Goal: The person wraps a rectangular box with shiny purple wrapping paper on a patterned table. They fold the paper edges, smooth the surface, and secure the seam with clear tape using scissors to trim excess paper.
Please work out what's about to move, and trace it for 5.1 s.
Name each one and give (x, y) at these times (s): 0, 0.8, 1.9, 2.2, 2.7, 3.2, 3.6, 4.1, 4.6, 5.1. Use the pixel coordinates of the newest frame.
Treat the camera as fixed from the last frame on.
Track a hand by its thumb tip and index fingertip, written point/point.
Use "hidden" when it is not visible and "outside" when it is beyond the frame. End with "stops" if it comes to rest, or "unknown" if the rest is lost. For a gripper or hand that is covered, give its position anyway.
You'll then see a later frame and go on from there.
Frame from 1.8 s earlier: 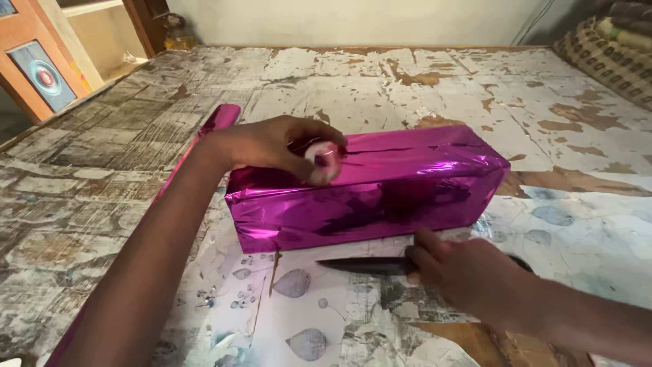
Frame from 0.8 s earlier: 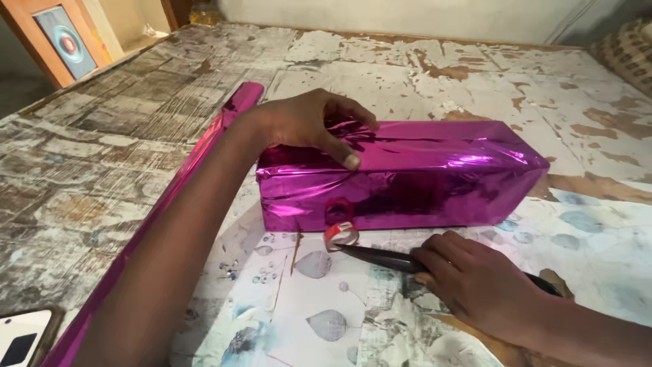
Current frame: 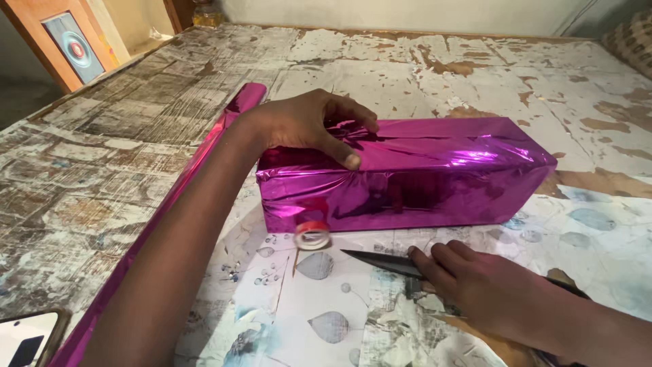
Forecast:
small red and white tape roll: (313, 236) (313, 236) (402, 215) (402, 226) (400, 225) (391, 221) (401, 210) (439, 183) (410, 219) (435, 206)
right hand: (434, 295)/(412, 251) (392, 312)/(381, 272) (411, 241)/(394, 227) (408, 246)/(391, 238) (421, 248)/(399, 238) (413, 237)/(396, 230) (414, 233)/(401, 216) (457, 200)/(429, 184) (440, 235)/(406, 222) (469, 217)/(428, 203)

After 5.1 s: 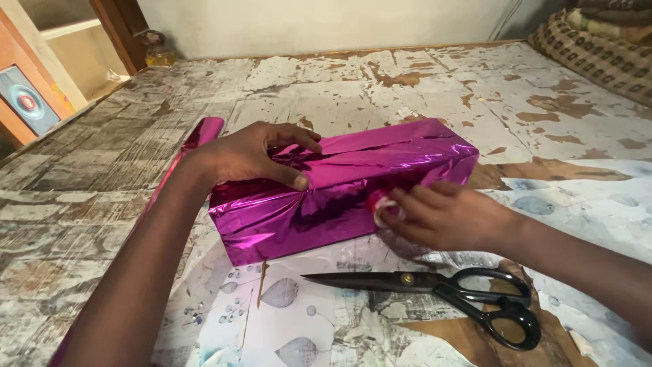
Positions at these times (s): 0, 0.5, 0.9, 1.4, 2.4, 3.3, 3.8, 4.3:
small red and white tape roll: (387, 212) (372, 216) (353, 233) (351, 232) (395, 221) (383, 225) (351, 251) (351, 251)
large black scissors: (410, 280) (410, 280) (410, 280) (410, 280) (481, 261) (477, 259) (473, 264) (463, 286)
right hand: (420, 217)/(379, 210) (410, 234)/(370, 217) (386, 245)/(359, 235) (400, 240)/(364, 224) (458, 267)/(437, 232) (463, 272)/(431, 233) (473, 280)/(427, 238) (459, 305)/(415, 274)

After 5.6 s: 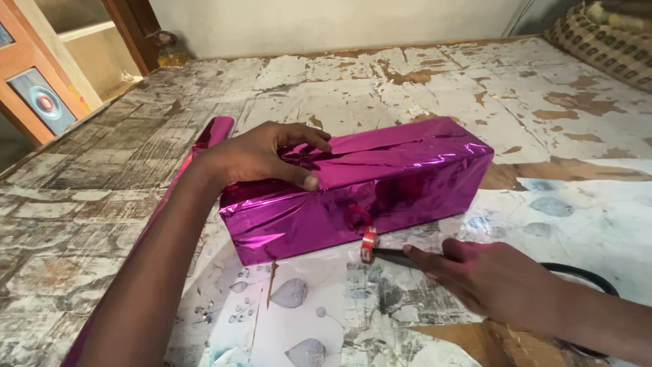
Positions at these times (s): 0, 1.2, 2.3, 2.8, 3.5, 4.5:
box wrapped in shiny purple paper: (357, 189) (353, 186) (354, 188) (354, 187) (352, 184) (376, 180)
small red and white tape roll: (369, 245) (347, 305) (363, 253) (363, 331) hidden (418, 121)
large black scissors: (464, 272) (451, 322) (461, 275) (460, 281) (471, 278) (471, 278)
left hand: (315, 190)/(328, 150) (314, 190)/(327, 149) (317, 189)/(328, 146) (317, 187)/(328, 143) (317, 189)/(327, 144) (333, 239)/(377, 124)
right hand: (442, 286)/(406, 251) (451, 343)/(399, 305) (456, 298)/(408, 254) (481, 322)/(425, 270) (442, 355)/(415, 284) (422, 115)/(404, 108)

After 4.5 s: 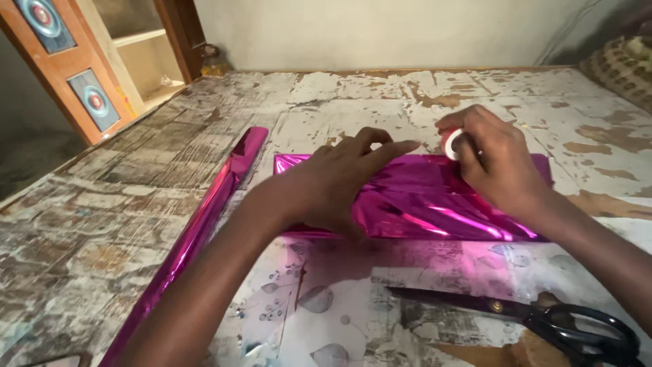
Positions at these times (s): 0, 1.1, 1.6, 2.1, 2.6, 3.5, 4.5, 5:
small red and white tape roll: (455, 145) (463, 182) (457, 198) (462, 204) (451, 198) (441, 191) (448, 184) (451, 185)
left hand: (367, 250)/(419, 145) (455, 212)/(454, 168) (449, 218)/(455, 178) (454, 228)/(457, 190) (448, 217)/(449, 188) (429, 202)/(440, 189) (437, 201)/(451, 186) (431, 198)/(447, 188)
right hand: (461, 139)/(444, 132) (458, 169)/(449, 139) (454, 187)/(445, 158) (454, 195)/(443, 165) (442, 197)/(434, 167) (449, 185)/(451, 166) (452, 177)/(448, 161) (455, 179)/(451, 161)

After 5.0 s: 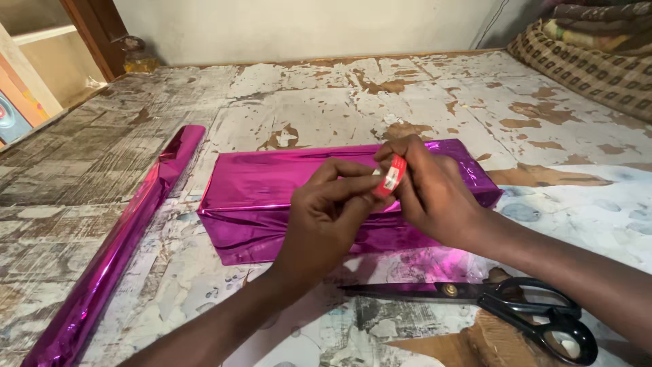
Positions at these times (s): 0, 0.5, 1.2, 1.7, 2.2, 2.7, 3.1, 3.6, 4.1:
small red and white tape roll: (390, 176) (395, 176) (392, 178) (392, 173) (388, 173) (390, 164) (387, 161) (386, 161) (389, 177)
left hand: (369, 193)/(384, 181) (378, 201)/(388, 181) (382, 199)/(388, 182) (378, 197)/(387, 181) (372, 193)/(381, 186) (374, 189)/(374, 162) (362, 180)/(368, 159) (363, 179)/(369, 177) (369, 193)/(361, 195)
right hand: (392, 171)/(386, 153) (397, 173)/(396, 149) (395, 169)/(395, 149) (394, 167)/(393, 145) (391, 170)/(389, 155) (398, 159)/(399, 139) (399, 157)/(400, 142) (402, 164)/(401, 143) (401, 170)/(402, 153)

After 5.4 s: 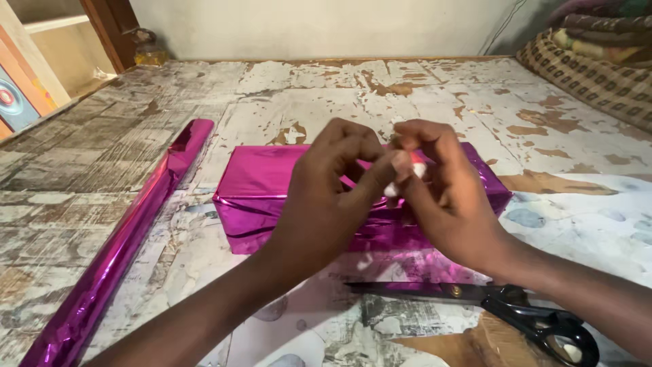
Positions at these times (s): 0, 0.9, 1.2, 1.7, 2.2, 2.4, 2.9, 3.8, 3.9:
small red and white tape roll: (407, 171) (408, 179) (407, 170) (418, 181) (420, 191) (411, 205) (416, 219) hidden hidden
left hand: (404, 163)/(394, 167) (393, 192)/(394, 177) (389, 193)/(395, 175) (397, 199)/(402, 180) (402, 218)/(412, 201) (404, 225)/(412, 207) (405, 240)/(408, 218) (391, 223)/(393, 204) (392, 226)/(392, 209)
right hand: (404, 173)/(394, 141) (432, 149)/(414, 162) (439, 147)/(410, 155) (429, 148)/(407, 162) (433, 160)/(408, 175) (411, 164)/(395, 179) (415, 168)/(403, 191) (393, 185)/(394, 174) (390, 194)/(392, 176)

